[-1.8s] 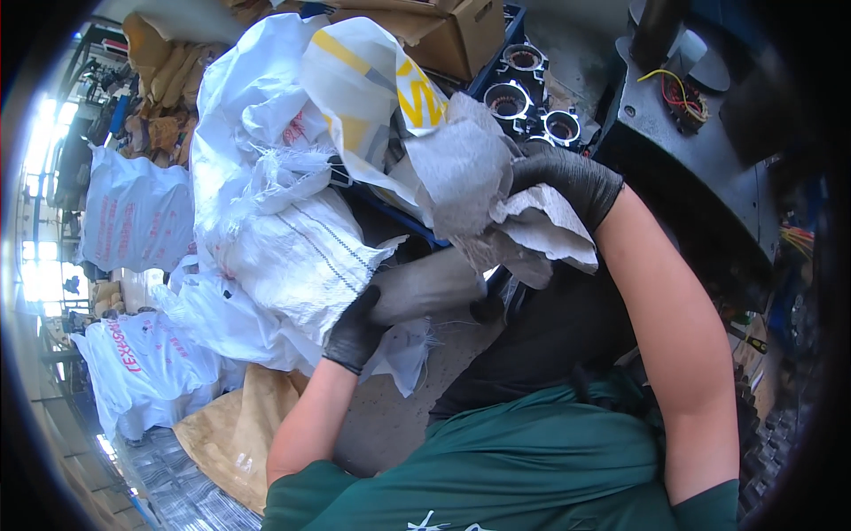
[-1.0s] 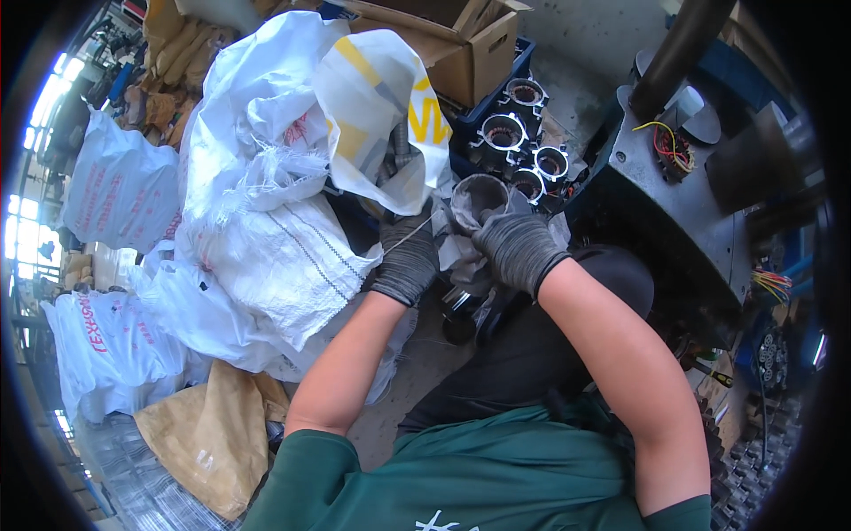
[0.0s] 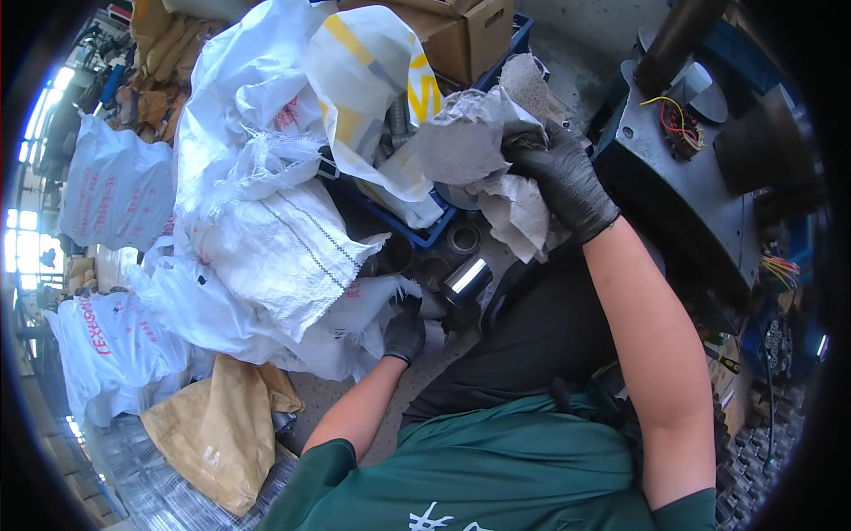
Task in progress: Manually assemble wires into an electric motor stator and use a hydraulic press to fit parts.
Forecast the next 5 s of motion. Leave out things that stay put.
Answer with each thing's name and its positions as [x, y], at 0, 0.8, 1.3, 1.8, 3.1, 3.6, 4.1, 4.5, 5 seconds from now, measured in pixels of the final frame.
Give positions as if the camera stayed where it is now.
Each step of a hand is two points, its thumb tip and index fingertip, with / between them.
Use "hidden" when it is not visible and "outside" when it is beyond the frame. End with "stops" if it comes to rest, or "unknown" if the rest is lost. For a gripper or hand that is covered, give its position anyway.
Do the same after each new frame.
crumpled grey wiping rag: [489, 159] [492, 149] [482, 146] [475, 144] [505, 217] [491, 200] [463, 245] [459, 242] [464, 229]
dull steel sleeve: hidden hidden hidden hidden [434, 231] [458, 200] [415, 288] [418, 341] hidden
left hand: [419, 315]/[418, 303] [419, 298]/[417, 288] [310, 299]/[304, 293] [327, 284]/[323, 275] [420, 213]/[440, 198] [443, 227]/[429, 199] [405, 310]/[403, 299] [405, 350]/[401, 344] [406, 351]/[404, 347]
right hand: [501, 153]/[500, 128] [492, 148]/[486, 130] [473, 156]/[469, 130] [470, 163]/[460, 143] [501, 213]/[485, 192] [489, 252]/[481, 228] [474, 245]/[461, 212] [471, 235]/[462, 200] [472, 220]/[465, 179]

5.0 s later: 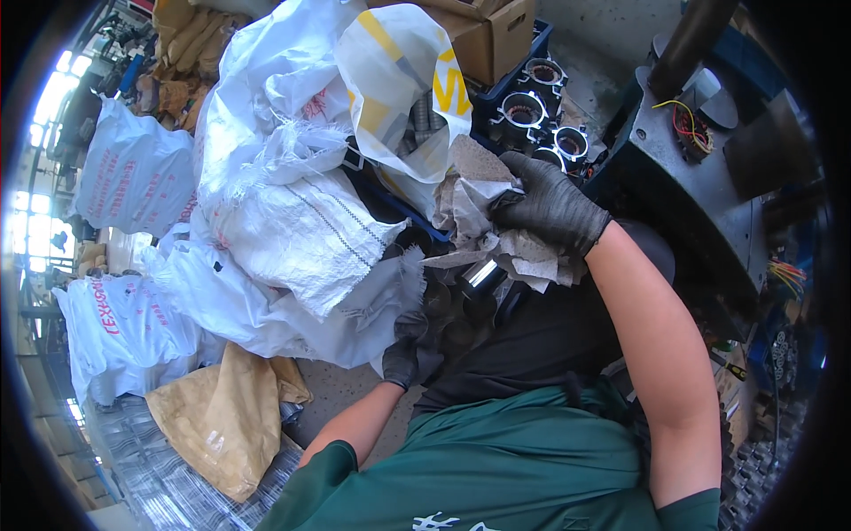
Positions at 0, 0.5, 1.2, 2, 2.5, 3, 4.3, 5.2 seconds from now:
crumpled grey wiping rag: [485, 219] [488, 216] [499, 239] [410, 176] [392, 109] [562, 206] [345, 287] hidden
dull steel sleeve: hidden [422, 340] [437, 245] hidden hidden hidden hidden hidden
white woven sack with dark stitching: [308, 239] [308, 239] [308, 239] [308, 239] [308, 239] [308, 239] [291, 228] [285, 191]
left hand: [418, 345]/[416, 341] [418, 340]/[412, 331] [411, 244]/[423, 224] [326, 177]/[358, 136] [364, 123]/[314, 96] [543, 234]/[528, 177] [329, 271]/[333, 253] [243, 161]/[234, 159]
right hand: [494, 210]/[487, 172] [499, 215]/[493, 172] [503, 228]/[483, 200] [488, 192]/[466, 179] [492, 205]/[477, 156] [550, 203]/[527, 201] [356, 234]/[337, 195] [333, 240]/[319, 227]

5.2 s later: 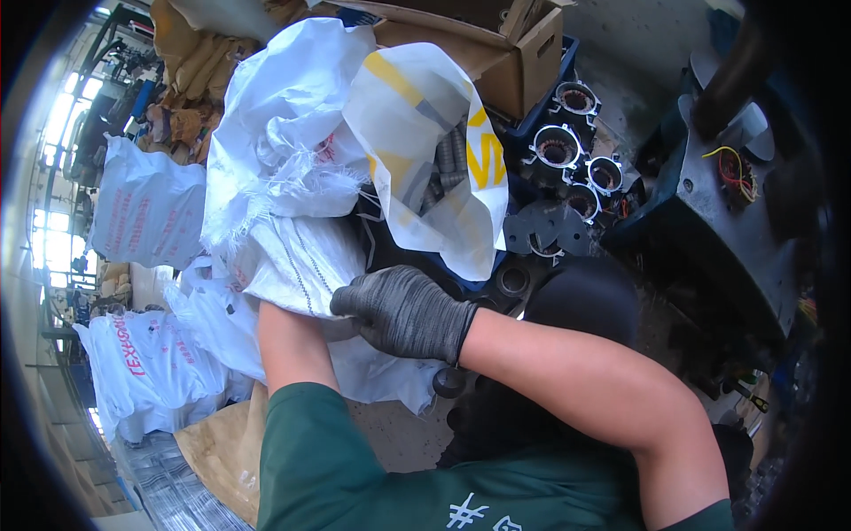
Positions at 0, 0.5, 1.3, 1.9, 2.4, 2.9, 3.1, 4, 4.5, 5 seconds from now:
shiny steel motor housing: hidden hidden [509, 322] [571, 244] hidden hidden hidden hidden hidden hidden
white woven sack with dark stitching: [303, 265] [323, 304] [365, 359] stops
left hand: [259, 205]/[250, 202] [287, 277]/[281, 269] [529, 338]/[522, 296] [552, 253]/[562, 230] unknown
right hand: [359, 321]/[343, 306] [419, 307]/[407, 289] unknown

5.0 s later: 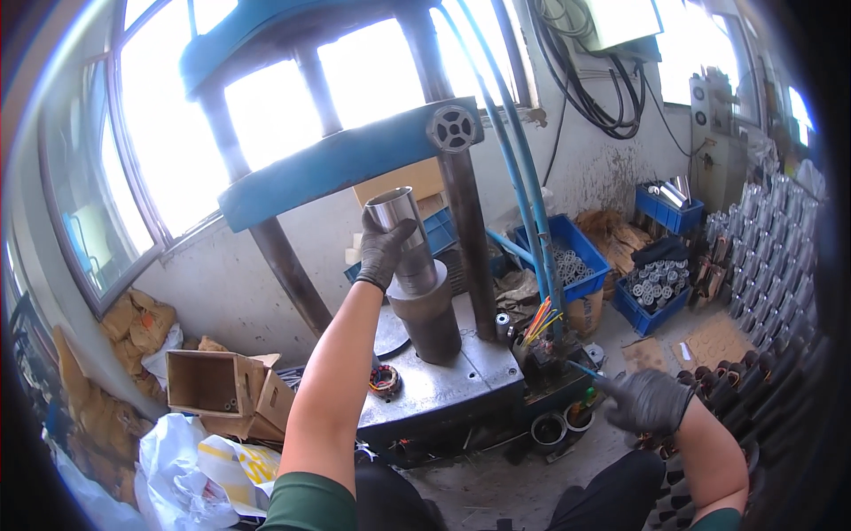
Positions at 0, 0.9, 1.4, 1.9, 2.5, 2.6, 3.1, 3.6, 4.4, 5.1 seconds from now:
shiny steel motor housing: [395, 218] [401, 218] [397, 218] [396, 219] [401, 225] [398, 227] [396, 225] [399, 231] [400, 245] [405, 245]
blue press lever with steel knob: [592, 376] [578, 398] [571, 397] [569, 397] [546, 374] [541, 357] [555, 394] [563, 395] [552, 386] [564, 393]
left hand: [410, 225]/[381, 206] [429, 255]/[400, 235] [426, 254]/[396, 236] [425, 253]/[395, 234] [424, 254]/[394, 234] [424, 253]/[392, 232] [428, 249]/[391, 227] [420, 247]/[393, 232] [410, 243]/[395, 247] [412, 241]/[400, 249]
right hand: [615, 397]/[608, 375] [623, 457]/[623, 438] [623, 458]/[633, 454] [626, 453]/[631, 452] [622, 381]/[611, 368] [610, 322]/[599, 301] [622, 450]/[619, 435] [616, 454]/[623, 451] [619, 435]/[618, 424] [628, 443]/[624, 434]

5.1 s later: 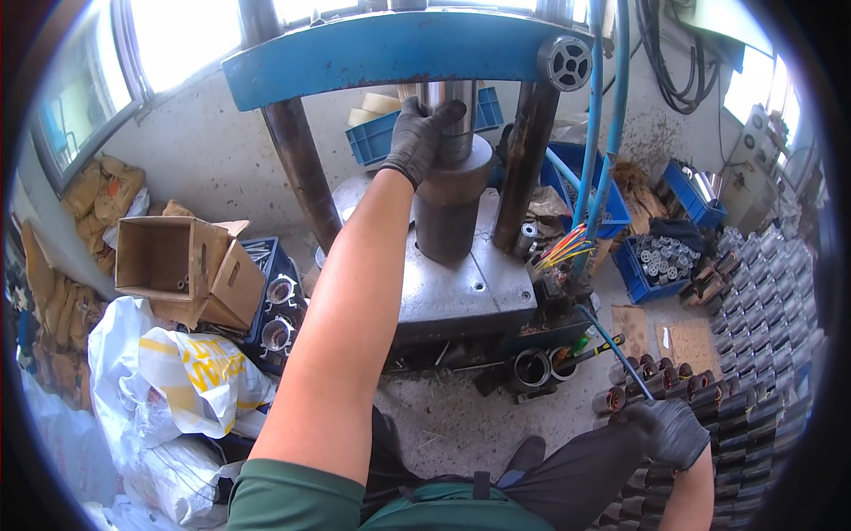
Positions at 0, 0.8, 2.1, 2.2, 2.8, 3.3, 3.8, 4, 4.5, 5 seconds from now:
shiny steel motor housing: [448, 108] [450, 109] [386, 255] [388, 258] [395, 262] [372, 242] [409, 249] [473, 302] [598, 388] [577, 484]
wound stator with coloured wires: hidden hidden hidden hidden hidden hidden [410, 242] [478, 300] [598, 386] [582, 483]
grey steel support sleeve: [453, 150] [453, 150] [427, 289] [429, 291] [431, 308] [466, 171] [450, 125] stops
blue press lever with steel knob: [618, 353] [628, 332] [641, 348] stops
left hand: [463, 103]/[437, 111] [466, 109]/[436, 102] [386, 267]/[396, 244] [392, 270]/[399, 247] [384, 273]/[408, 249] [363, 256]/[381, 234] [435, 285]/[407, 231] [474, 337]/[452, 264] [376, 267]/[369, 250] [376, 266]/[366, 257]
right hand: [636, 424]/[634, 412] [670, 361]/[668, 344] [564, 397]/[572, 354] [502, 378]/[509, 321] [422, 338]/[446, 259] [458, 211]/[483, 142] [463, 186]/[486, 156] [488, 307]/[478, 294] [603, 397]/[602, 397] [574, 489]/[574, 487]

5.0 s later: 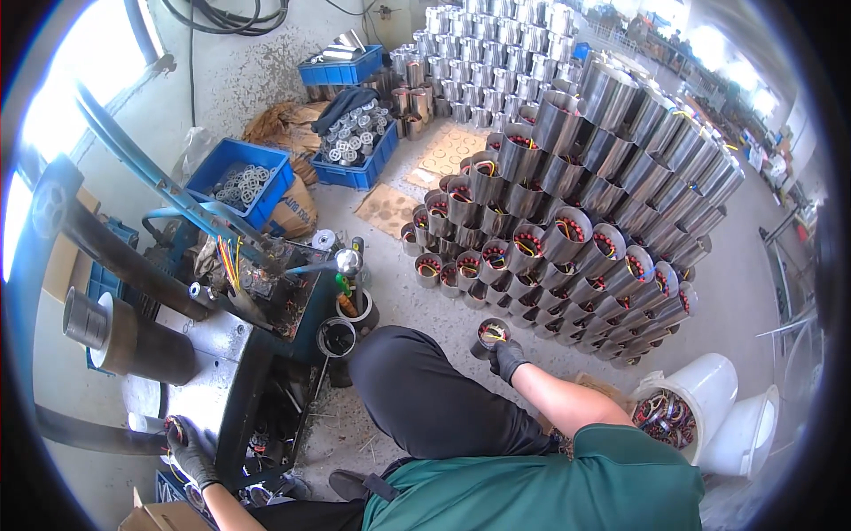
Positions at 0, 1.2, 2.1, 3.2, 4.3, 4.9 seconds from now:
wound stator with coloured wires: [175, 431] [189, 431] [210, 348] [221, 408] [217, 412] [222, 418]
left hand: [184, 424]/[177, 424] [203, 417]/[199, 417] [223, 405]/[190, 404] [237, 395]/[212, 384] [234, 407]/[211, 393] [239, 405]/[220, 398]
right hand: [494, 343]/[493, 342] [395, 291]/[390, 284] [216, 302]/[208, 323] [209, 373]/[210, 384] [231, 414]/[216, 370] [241, 432]/[210, 381]

